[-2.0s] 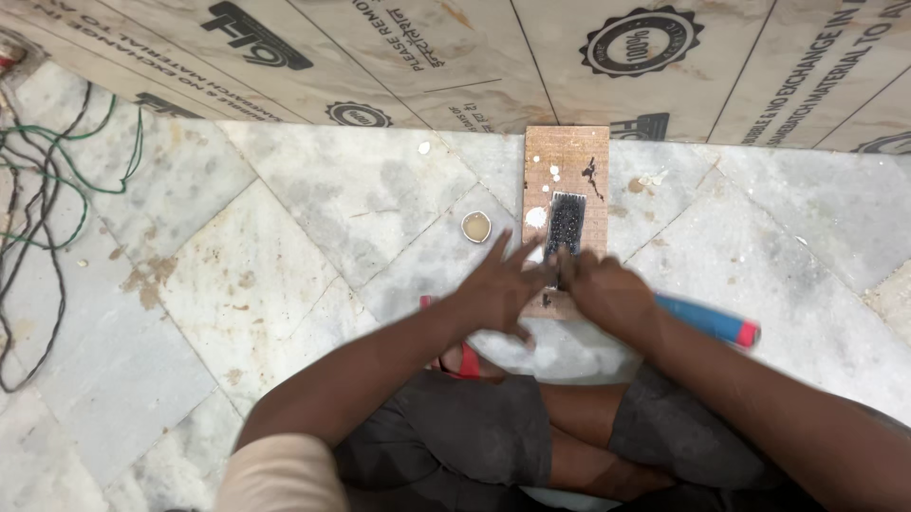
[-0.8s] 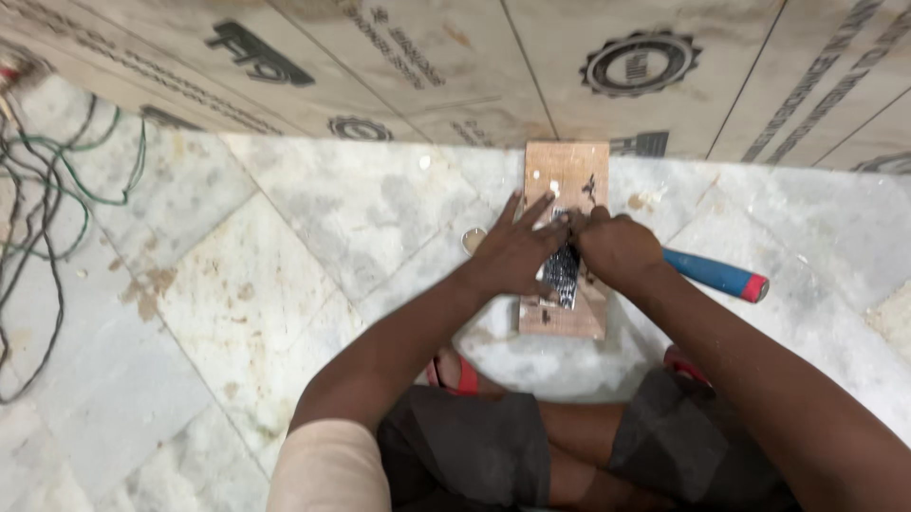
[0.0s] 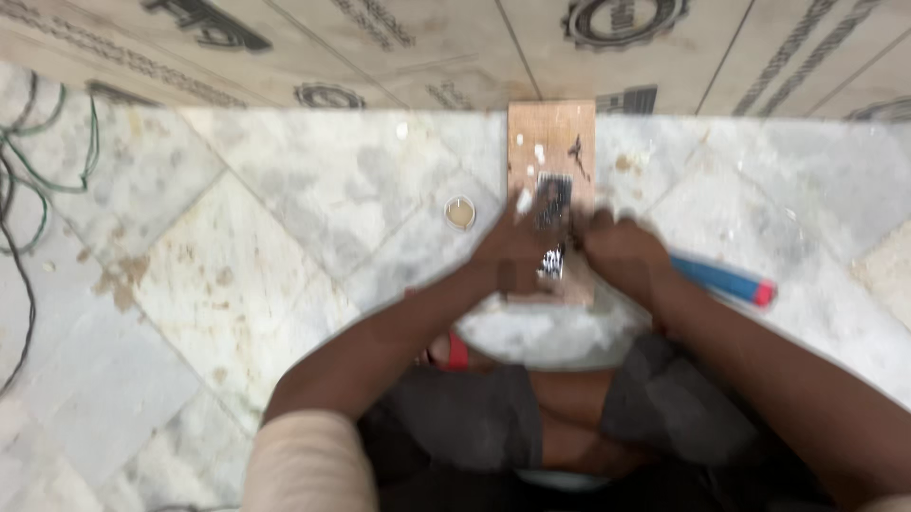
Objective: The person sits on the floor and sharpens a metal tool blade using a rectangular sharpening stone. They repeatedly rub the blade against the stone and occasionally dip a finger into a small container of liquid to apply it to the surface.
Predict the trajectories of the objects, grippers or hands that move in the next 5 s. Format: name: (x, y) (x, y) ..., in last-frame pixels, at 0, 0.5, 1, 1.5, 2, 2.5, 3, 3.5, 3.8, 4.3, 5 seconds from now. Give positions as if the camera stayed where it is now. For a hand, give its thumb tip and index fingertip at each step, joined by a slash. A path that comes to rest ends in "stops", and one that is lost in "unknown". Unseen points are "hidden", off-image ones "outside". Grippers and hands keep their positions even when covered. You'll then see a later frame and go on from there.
chisel with blue and red handle: (675, 266) (669, 254) (664, 233) (660, 249) (665, 248) (665, 276) (671, 297) (663, 316) (689, 227) (619, 309) (606, 332)
left hand: (553, 301)/(559, 237) (555, 287)/(558, 221) (551, 272)/(559, 201) (547, 291)/(553, 218) (551, 287)/(560, 217) (550, 311)/(557, 242) (549, 344)/(563, 261) (543, 358)/(556, 280) (585, 263)/(593, 184) (601, 268)/(600, 247) (591, 285)/(586, 294)
right hand: (590, 247)/(584, 218) (589, 238)/(591, 216) (589, 222)/(577, 189) (578, 223)/(571, 197) (583, 227)/(575, 198) (582, 253)/(575, 226) (583, 278)/(578, 250) (582, 294)/(571, 265) (599, 192)/(600, 174) (641, 235)/(598, 239) (648, 256)/(578, 302)

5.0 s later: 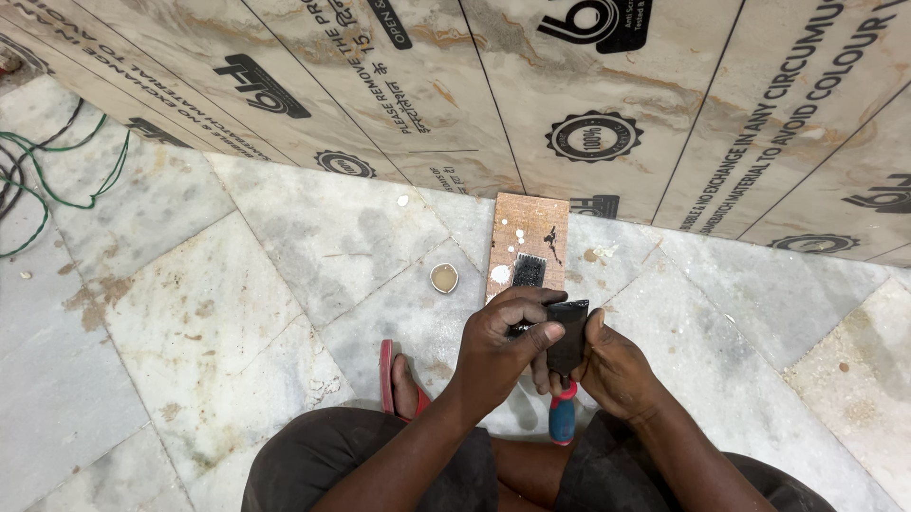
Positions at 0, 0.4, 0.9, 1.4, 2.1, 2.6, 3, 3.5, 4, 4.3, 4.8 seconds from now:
chisel with blue and red handle: (565, 374) (586, 353) (619, 338) (618, 298) (615, 363) (620, 349) (624, 363) (632, 343) (631, 325) (631, 355) (621, 368)
left hand: (555, 329)/(550, 338) (528, 288)/(528, 283) (526, 357)/(537, 306) (523, 329)/(534, 279) (509, 383)/(532, 314) (514, 363)/(539, 299) (514, 385)/(537, 320) (519, 371)/(540, 310) (528, 347)/(546, 285) (525, 376)/(547, 306) (511, 393)/(531, 319)
right hand: (603, 312)/(543, 348) (563, 304)/(549, 293) (544, 320)/(542, 297) (549, 290)/(551, 275) (542, 335)/(543, 310) (544, 323)/(546, 310) (548, 329)/(552, 316) (548, 314)/(551, 296) (550, 297)/(556, 282) (556, 330)/(553, 299) (550, 339)/(547, 313)

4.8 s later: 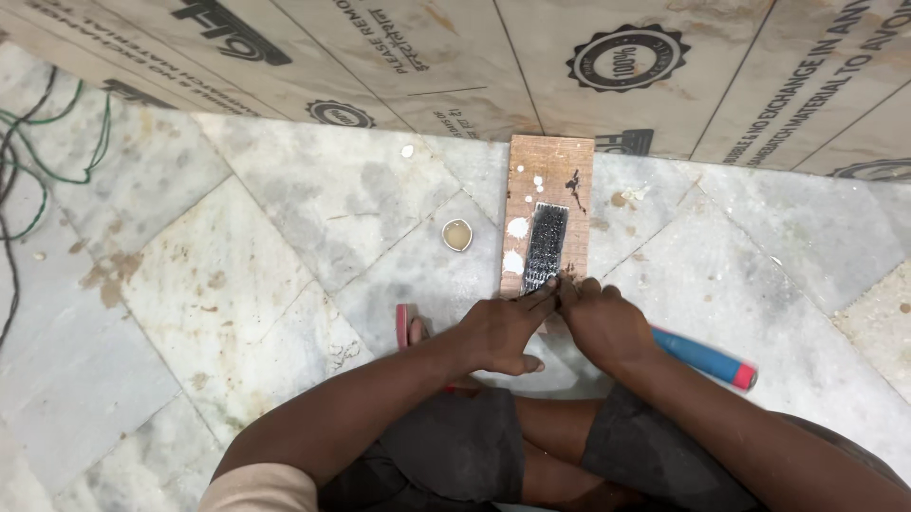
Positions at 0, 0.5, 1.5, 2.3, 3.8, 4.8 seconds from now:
chisel with blue and red handle: (655, 336) (645, 323) (653, 264) (644, 309) (656, 294) (645, 333)
left hand: (533, 364)/(553, 285) (519, 352)/(542, 281) (532, 302)/(554, 235) (526, 335)/(549, 259) (557, 339)/(566, 257) (534, 362)/(550, 289)
right hand: (574, 305)/(571, 277) (574, 305)/(566, 280) (579, 247)/(579, 227) (564, 288)/(568, 259) (573, 268)/(581, 253) (569, 302)/(563, 271)

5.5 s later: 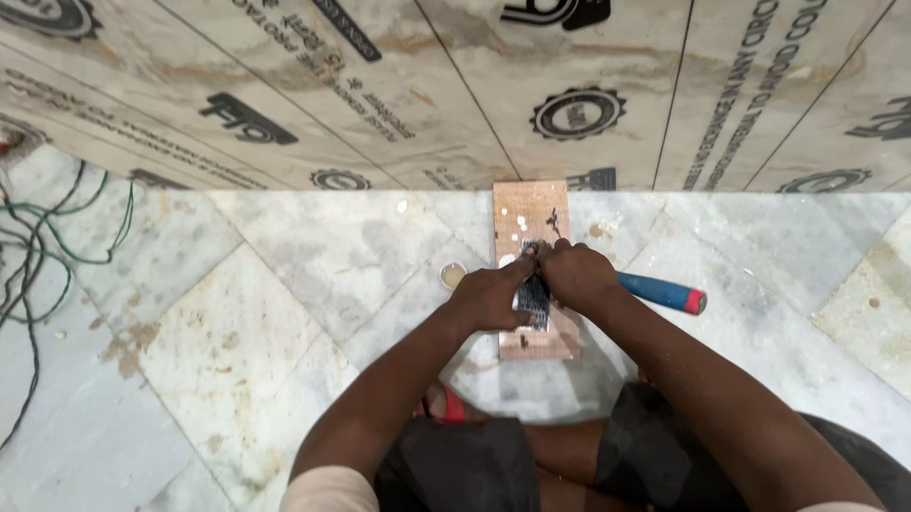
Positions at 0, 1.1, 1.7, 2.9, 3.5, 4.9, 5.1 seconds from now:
chisel with blue and red handle: (618, 280) (633, 326) (634, 298) (593, 295) (638, 277) (637, 300) (624, 288)
left hand: (528, 327)/(535, 266) (527, 367)/(539, 299) (530, 336)/(542, 270) (547, 273)/(546, 269) (510, 258)/(505, 247) (524, 274)/(514, 255) (535, 279)/(528, 262)
right hand: (550, 274)/(552, 258) (559, 312)/(551, 284) (554, 281)/(564, 272) (591, 265)/(572, 272) (579, 281)/(584, 258) (602, 261)/(593, 271) (599, 249)/(587, 270)

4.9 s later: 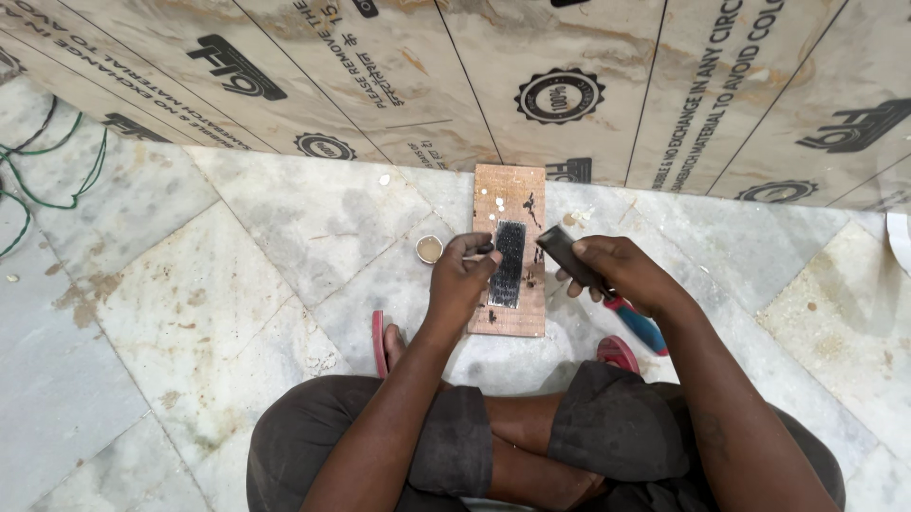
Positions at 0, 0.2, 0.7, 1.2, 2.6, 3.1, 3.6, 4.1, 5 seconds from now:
chisel with blue and red handle: (604, 290) (593, 277) (578, 277) (575, 280) (590, 270) stops
left hand: (499, 257)/(491, 239) (509, 262)/(504, 246) (515, 261)/(519, 252) (515, 262)/(514, 260) (469, 305)/(464, 282) (471, 328)/(456, 304) (457, 319)/(461, 309) (455, 289)/(459, 288) (455, 290)/(446, 273)
right hand: (574, 250)/(565, 261) (572, 238)/(559, 258) (552, 246)/(549, 270) (546, 253)/(543, 273) (556, 244)/(553, 264) stops

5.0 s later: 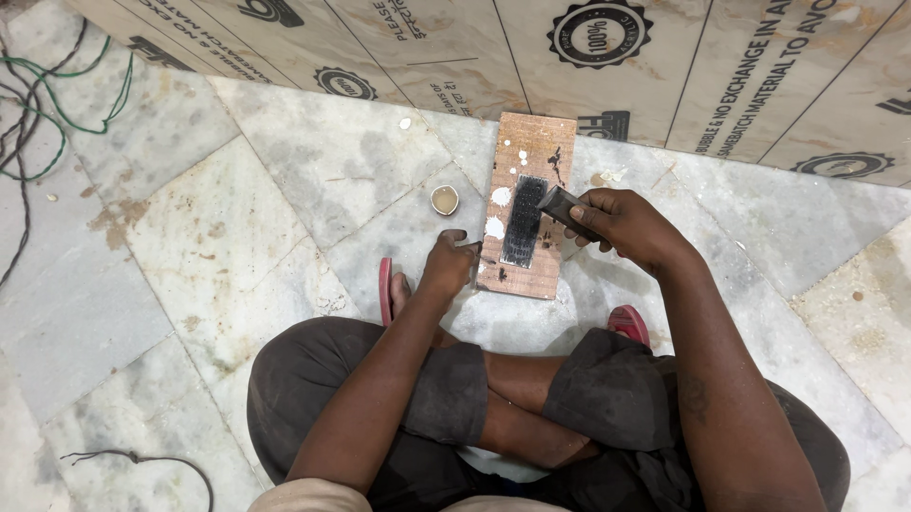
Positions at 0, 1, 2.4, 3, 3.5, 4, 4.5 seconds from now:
chisel with blue and red handle: (609, 235) (611, 231) (615, 229) (617, 231) (630, 255) (599, 251) (595, 251)
left hand: (470, 252)/(463, 235) (444, 207)/(445, 209) (483, 239)/(506, 193) (485, 261)/(493, 233) (484, 267)/(489, 255) (517, 216)/(513, 209) (534, 224)/(516, 202)
right hand: (575, 211)/(573, 229) (575, 209)/(577, 229) (585, 201)/(581, 218) (586, 203)/(583, 222) (576, 226)/(581, 242) (562, 224)/(558, 244) (550, 239)/(550, 244)

